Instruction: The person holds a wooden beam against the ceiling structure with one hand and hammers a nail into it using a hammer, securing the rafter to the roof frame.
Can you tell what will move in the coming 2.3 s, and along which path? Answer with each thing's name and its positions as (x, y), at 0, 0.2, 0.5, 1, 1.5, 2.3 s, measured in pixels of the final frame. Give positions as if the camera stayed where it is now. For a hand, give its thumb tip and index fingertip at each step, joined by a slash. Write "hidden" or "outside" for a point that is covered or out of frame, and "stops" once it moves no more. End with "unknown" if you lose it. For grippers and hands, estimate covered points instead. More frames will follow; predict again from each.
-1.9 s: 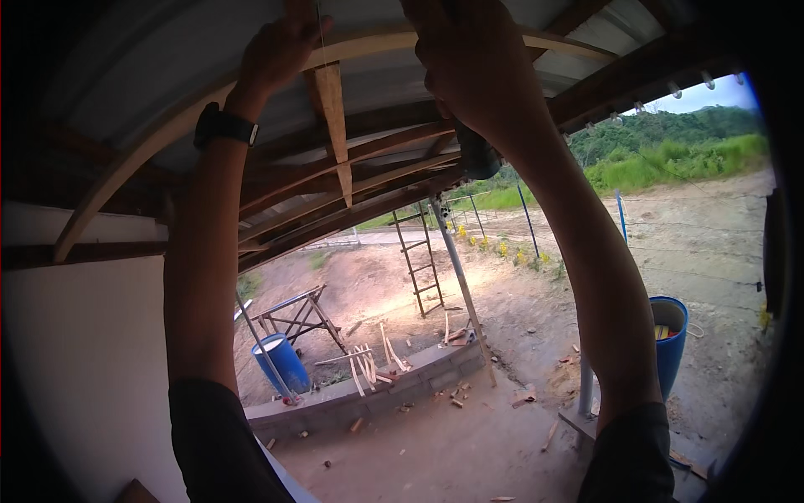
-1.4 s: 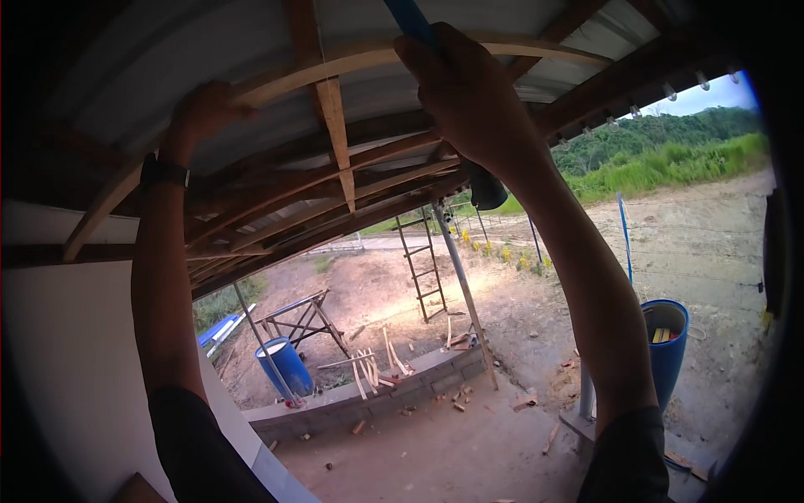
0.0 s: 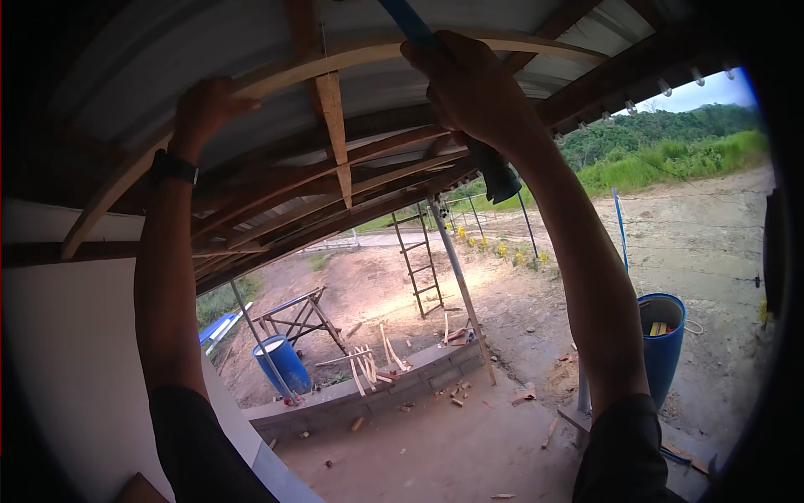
claw hammer with blue and black handle: (437, 60) (522, 41) (444, 67) (452, 70) (419, 74) (416, 69)
right hand: (422, 45)/(425, 67) (470, 0)/(465, 14) (425, 71)/(429, 80) (434, 78)/(438, 87) (418, 92)/(420, 100) (400, 82)/(407, 79)

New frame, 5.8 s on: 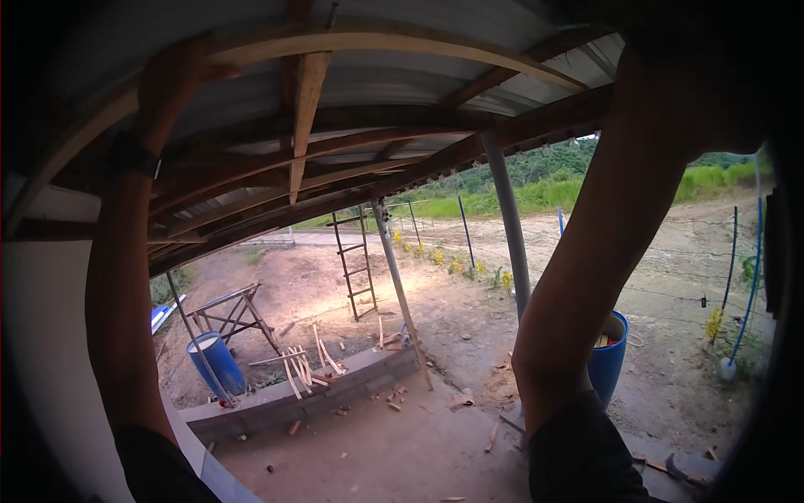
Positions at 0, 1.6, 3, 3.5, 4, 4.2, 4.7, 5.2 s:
claw hammer with blue and black handle: hidden (421, 85) hidden (465, 419) (486, 261) (492, 148) (412, 78) (568, 34)

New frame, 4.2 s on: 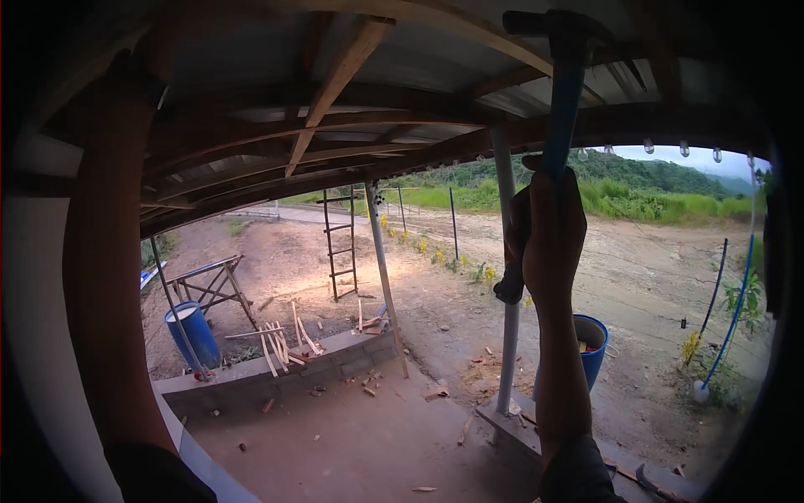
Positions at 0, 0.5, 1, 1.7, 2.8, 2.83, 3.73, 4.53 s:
claw hammer with blue and black handle: (555, 151) (485, 64) (661, 81) (497, 83) (427, 119) (413, 115) (470, 51) (506, 51)
left hand: (247, 19)/outside (270, 22)/outside (261, 20)/outside (373, 29)/outside (361, 25)/outside (360, 24)/outside (356, 17)/outside (341, 16)/outside
right hand: (531, 176)/(517, 163) (477, 60)/(474, 71) unknown

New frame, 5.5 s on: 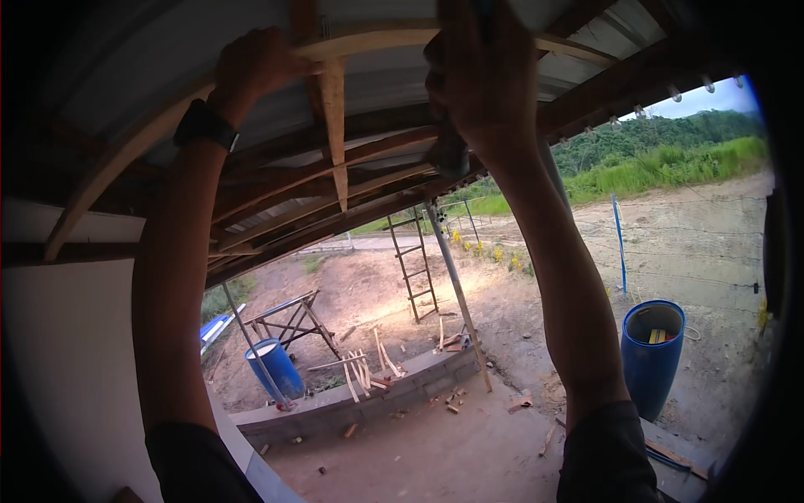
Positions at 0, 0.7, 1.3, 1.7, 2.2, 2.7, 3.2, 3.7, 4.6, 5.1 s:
claw hammer with blue and black handle: (475, 31) (454, 146) (449, 146) (430, 129) (418, 138) (431, 136) (482, 86) outside (423, 100) hidden
left hand: (319, 73)/(274, 58) (317, 86)/(297, 65) (351, 94)/(326, 73) (359, 82)/(341, 67) (361, 85)/(341, 70) (365, 94)/(335, 73) (367, 94)/(336, 75) (361, 91)/(331, 79) (355, 101)/(328, 81) (347, 87)/(338, 82)
right hand: (431, 17)/(431, 34) (450, 141)/(440, 164) (451, 122)/(435, 147) (429, 106)/(408, 124) (416, 109)/(403, 136) (425, 108)/(409, 133) (473, 81)/(490, 102) outside (425, 135)/(455, 118) (251, 164)/(238, 153)

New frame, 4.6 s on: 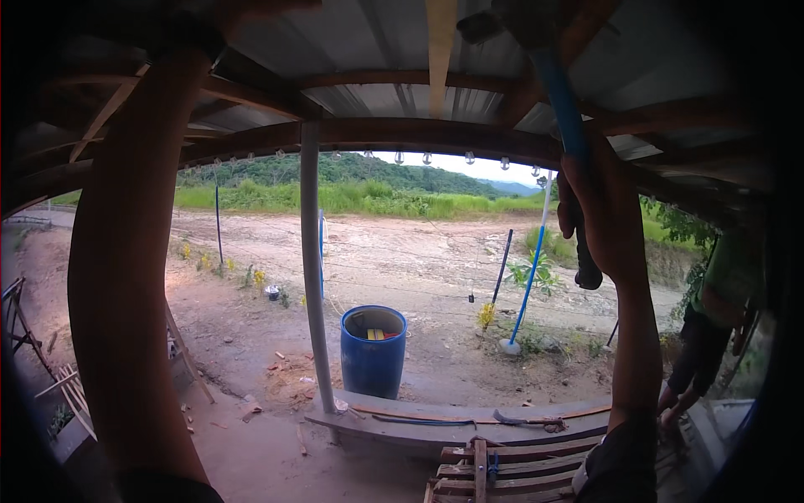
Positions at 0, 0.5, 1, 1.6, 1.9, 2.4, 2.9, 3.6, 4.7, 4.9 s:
claw hammer with blue and black handle: (573, 138) hidden hidden (570, 246) (506, 258) (455, 54) (447, 46) (397, 118) (375, 82) (376, 83)
left hand: (316, 3)/outside outside outside outside (356, 3)/outside outside outside outside outside outside
right hand: (569, 158)/(555, 151) outside outside (581, 296)/(590, 227) (513, 279)/(522, 231) (486, 60)/(485, 51) (477, 63)/(478, 58) (386, 135)/(388, 141) (412, 47)/(376, 53) (407, 51)/(371, 58)

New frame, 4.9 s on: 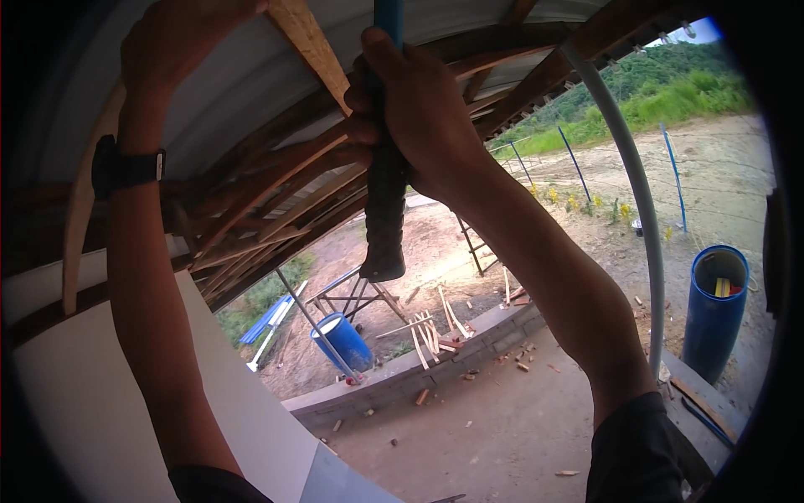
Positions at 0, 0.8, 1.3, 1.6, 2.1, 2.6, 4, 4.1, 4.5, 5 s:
claw hammer with blue and black handle: (387, 82) (429, 80) (414, 7) (417, 19) (413, 14) (463, 75) outside outside (576, 84) (610, 119)
right hand: (360, 36)/(353, 79) (430, 96)/(434, 79) (439, 22)/(432, 4) (431, 17)/(429, 2) (441, 15)/(437, 9) (484, 77)/(476, 60) outside outside (589, 147)/(583, 84) (614, 170)/(606, 134)

